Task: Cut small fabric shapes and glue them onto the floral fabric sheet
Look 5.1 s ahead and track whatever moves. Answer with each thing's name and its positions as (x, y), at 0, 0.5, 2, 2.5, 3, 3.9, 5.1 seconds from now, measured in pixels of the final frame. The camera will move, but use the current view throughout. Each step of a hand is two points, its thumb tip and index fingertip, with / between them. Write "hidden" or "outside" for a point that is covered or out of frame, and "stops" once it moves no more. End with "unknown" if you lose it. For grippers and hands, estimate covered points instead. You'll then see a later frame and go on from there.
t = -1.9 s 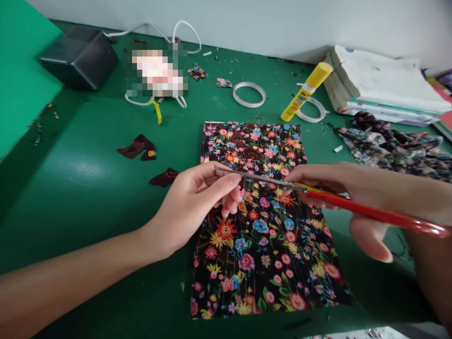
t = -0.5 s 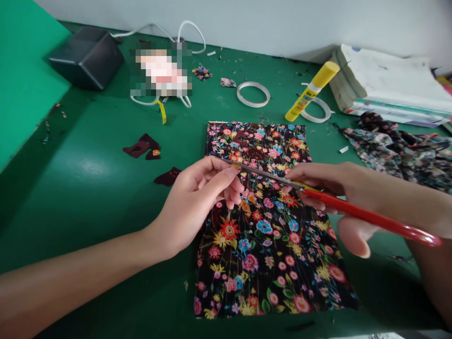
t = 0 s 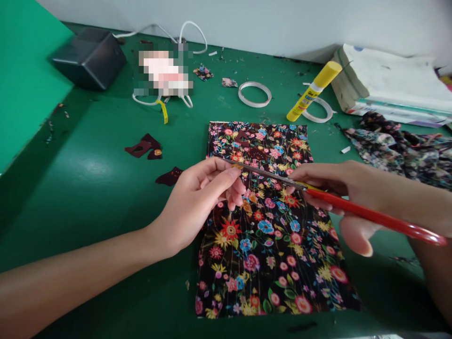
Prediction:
scissors with red and yellow handles: (316, 192) (317, 192) (314, 192) (306, 167) (299, 143) (291, 146) (349, 153)
small orange fabric cutout: (238, 168) (238, 168) (234, 166) (225, 153) (236, 174) hidden hidden
left hand: (241, 168)/(241, 186) (241, 169)/(241, 186) (238, 166)/(236, 181) (228, 156)/(226, 168) (226, 174)/(233, 181) (232, 190)/(249, 200) (256, 172)/(262, 169)
right hand: (314, 248)/(282, 193) (313, 243)/(295, 198) (314, 233)/(287, 193) unknown

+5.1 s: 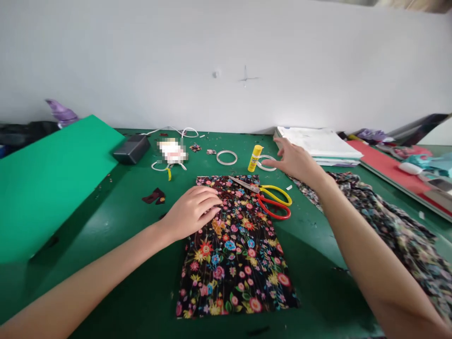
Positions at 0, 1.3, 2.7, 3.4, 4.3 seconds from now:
yellow glue bottle: (254, 161) (202, 205) (210, 209) (223, 176) (257, 184)
yellow glue cap: (258, 150) (223, 178) hidden hidden (221, 182)
left hand: (218, 208)/(223, 206) (201, 205)/(200, 196) (204, 207)/(206, 198) (210, 208)/(216, 205) (224, 222)/(222, 226)
right hand: (261, 161)/(268, 147) (215, 179)/(217, 176) (212, 165)/(207, 163) (206, 185)/(214, 184) (245, 191)/(251, 186)

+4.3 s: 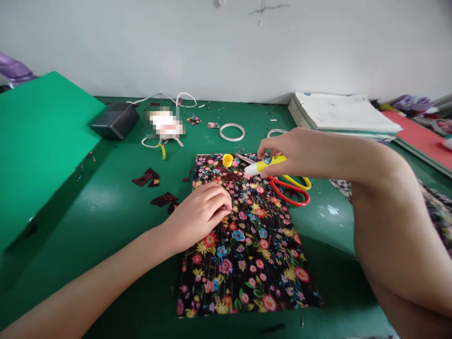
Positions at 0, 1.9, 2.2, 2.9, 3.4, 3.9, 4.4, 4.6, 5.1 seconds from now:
yellow glue bottle: (267, 164) (263, 169) (266, 158) (277, 120) (257, 172) (244, 211) (255, 197) (277, 183) (248, 188)
left hand: (231, 208)/(228, 213) (216, 212)/(234, 204) (215, 213)/(232, 212) (217, 217)/(236, 214) (221, 216)/(231, 215) (221, 216)/(230, 213) (226, 214)/(236, 205) (228, 212)/(240, 204) (229, 213)/(239, 207)

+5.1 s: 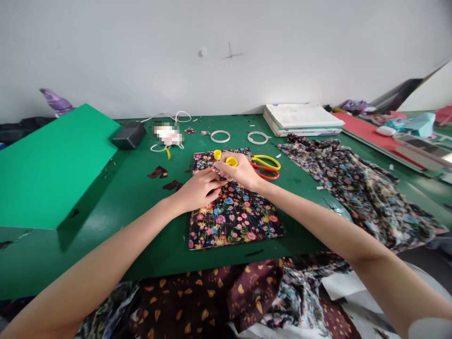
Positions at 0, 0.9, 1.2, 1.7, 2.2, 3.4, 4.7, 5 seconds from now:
yellow glue bottle: (230, 166) (227, 170) (239, 158) (245, 164) (243, 165) (269, 145) (271, 145) (273, 145)
small orange fabric cutout: hidden hidden hidden hidden (225, 178) (216, 165) hidden hidden
left hand: (220, 188)/(228, 186) (221, 187)/(226, 189) (221, 186)/(228, 182) (222, 179)/(226, 174) (224, 176)/(223, 180) (216, 163)/(212, 168) (220, 166)/(215, 171) (222, 166)/(215, 171)
right hand: (210, 163)/(209, 159) (206, 170)/(207, 166) (218, 153)/(223, 161) (241, 135)/(255, 151) (239, 141)/(251, 154) (261, 130)/(270, 140) stops

